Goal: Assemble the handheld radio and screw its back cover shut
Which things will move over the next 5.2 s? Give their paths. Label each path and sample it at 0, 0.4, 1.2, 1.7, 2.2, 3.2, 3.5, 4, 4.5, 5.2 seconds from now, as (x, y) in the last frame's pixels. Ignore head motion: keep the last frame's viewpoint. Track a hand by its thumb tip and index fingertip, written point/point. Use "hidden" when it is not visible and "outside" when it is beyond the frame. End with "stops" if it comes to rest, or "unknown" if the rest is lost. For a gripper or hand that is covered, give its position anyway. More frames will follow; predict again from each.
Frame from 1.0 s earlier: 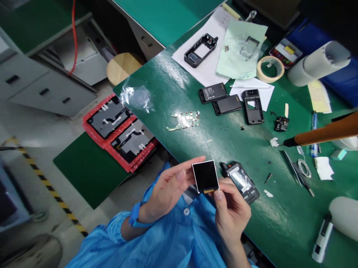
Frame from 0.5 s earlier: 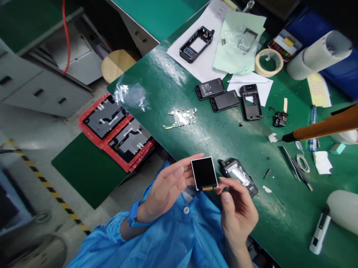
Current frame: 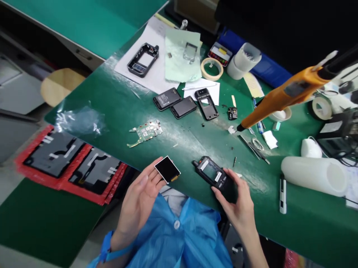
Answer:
small square LCD screen: (168, 170) (176, 174) hidden hidden (187, 179) (184, 178) (181, 178) (179, 178) (175, 179) (169, 176)
black radio front housing with antenna: (216, 178) (208, 181) (190, 183) (190, 183) (190, 181) (187, 182) (184, 181) (181, 181) (177, 182) (173, 179)
clear protective film with white labels: (211, 170) (203, 176) (188, 182) (186, 180) (188, 179) (184, 179) (182, 179) (179, 178) (175, 179) (169, 177)
left hand: (147, 169)/(160, 159) (153, 173)/(168, 160) (152, 175)/(173, 160) (151, 182)/(171, 176) (157, 186)/(172, 176) (164, 186)/(174, 174) (167, 182)/(172, 173) (169, 179)/(171, 174) (163, 177)/(171, 172) (174, 193)/(169, 165)
right hand: (215, 185)/(226, 169) (202, 193)/(223, 175) (191, 196)/(209, 180) (190, 196)/(205, 180) (190, 194)/(207, 178) (186, 194)/(204, 179) (186, 193)/(201, 179) (182, 194)/(198, 176) (180, 194)/(196, 176) (175, 196)/(193, 171)

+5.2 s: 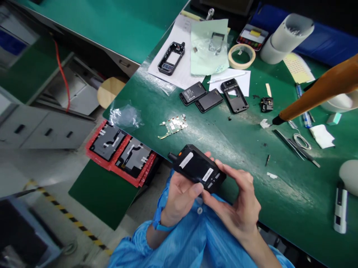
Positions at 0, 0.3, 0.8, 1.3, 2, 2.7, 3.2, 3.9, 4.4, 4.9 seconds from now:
small square LCD screen: (196, 167) (193, 164) (197, 164) (199, 158) (205, 161) (214, 164) (218, 163) (217, 163) (218, 163) (222, 165)
black radio front housing with antenna: (200, 169) (197, 167) (199, 168) (202, 164) (206, 168) (215, 170) (219, 170) (219, 171) (220, 169) (221, 168)
clear protective film with white labels: (197, 167) (193, 164) (197, 165) (198, 171) (213, 196) (220, 204) (225, 198) (272, 174) (256, 164) (227, 167)
left hand: (202, 183)/(196, 157) (197, 179)/(191, 155) (203, 177)/(197, 158) (205, 175)/(203, 160) (209, 181)/(206, 158) (215, 186)/(215, 161) (220, 185)/(219, 161) (220, 180)/(222, 160) (222, 180)/(223, 157) (221, 181)/(224, 157)
right hand: (202, 186)/(223, 163) (208, 186)/(216, 167) (211, 167)/(214, 170) (214, 173)/(214, 178) (223, 183)/(223, 192) (229, 192)/(231, 199) (232, 192)/(234, 196) (259, 175)/(258, 183) (254, 171)/(258, 181) (234, 173)/(239, 181)

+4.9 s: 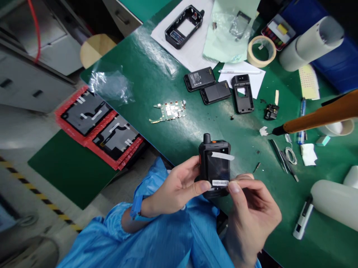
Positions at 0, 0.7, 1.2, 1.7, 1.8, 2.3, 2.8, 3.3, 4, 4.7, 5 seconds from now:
small square LCD screen: (218, 167) (215, 166) (219, 174) (223, 182) (225, 183) (224, 185) (219, 183) (214, 178) (208, 157) stops
black radio front housing with antenna: (216, 170) (214, 168) (214, 165) (220, 181) (220, 181) (219, 185) (215, 184) (211, 180) (206, 158) stops
clear protective film with white labels: (222, 170) (216, 168) (214, 170) hidden hidden hidden hidden hidden hidden hidden hidden
left hand: (215, 185)/(221, 158) (211, 182)/(219, 158) (208, 181)/(218, 170) (216, 196)/(225, 180) (215, 200)/(227, 181) (207, 193)/(223, 181) (210, 190)/(218, 179) (211, 189)/(215, 175) (205, 164)/(207, 157) stops
right hand: (228, 178)/(231, 187) (223, 177)/(225, 184) (217, 175)/(225, 178) (244, 202)/(215, 184) (245, 204)/(213, 183) (247, 194)/(210, 182) (244, 190)/(213, 184) (237, 182)/(212, 185) (212, 172)/(218, 159) (210, 171)/(217, 157) (210, 171)/(217, 155)

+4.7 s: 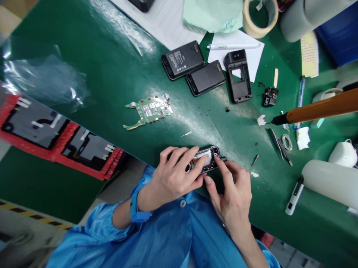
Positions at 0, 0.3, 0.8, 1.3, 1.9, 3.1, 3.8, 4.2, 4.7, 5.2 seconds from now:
left hand: (202, 168)/(203, 159) (202, 168)/(203, 158) (203, 168)/(203, 157) (203, 168)/(203, 158) (203, 170)/(206, 157) (182, 174)/(181, 167) (188, 176)/(187, 170) (186, 172)/(185, 169) (184, 168)/(182, 168) (186, 163)/(183, 165)
right hand: (208, 175)/(215, 158) (208, 175)/(215, 156) (206, 176)/(215, 157) (218, 185)/(218, 165) (207, 186)/(210, 192) (206, 181)/(207, 185) stops

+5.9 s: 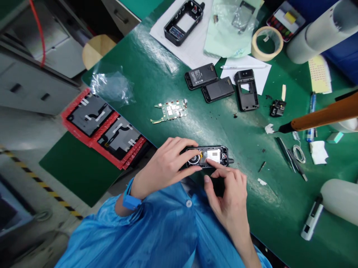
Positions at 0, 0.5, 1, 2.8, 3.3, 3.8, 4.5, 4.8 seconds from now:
green circuit board: (173, 110) (173, 110) (173, 110) (173, 110) (173, 110) (179, 126) (167, 125) (168, 124)
left hand: (199, 163)/(197, 155) (197, 161)/(199, 152) (195, 146)/(206, 147) (188, 145)/(196, 145) (170, 121)/(165, 102) (164, 133)/(163, 115) (168, 132)/(159, 118) (167, 133)/(158, 118)

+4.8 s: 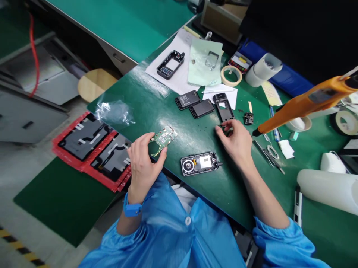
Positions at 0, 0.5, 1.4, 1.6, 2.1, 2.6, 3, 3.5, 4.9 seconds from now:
tiny black electronic component: hidden hidden hidden (200, 179) (211, 196) (216, 204) (219, 202) (212, 207) hidden
left hand: (164, 146)/(155, 134) (188, 172)/(188, 166) (194, 180)/(195, 176) (200, 182)/(198, 176) (215, 199)/(209, 189) (219, 207)/(216, 196) (218, 203)/(214, 194) (212, 208)/(208, 208) (202, 168)/(204, 168)
right hand: (217, 128)/(221, 128) (209, 158)/(213, 165) (196, 174)/(194, 174) (199, 175)/(197, 175) (212, 186)/(209, 191) (217, 192)/(205, 200) (211, 205)/(219, 200) (211, 209)/(211, 211) (210, 152)/(213, 161)

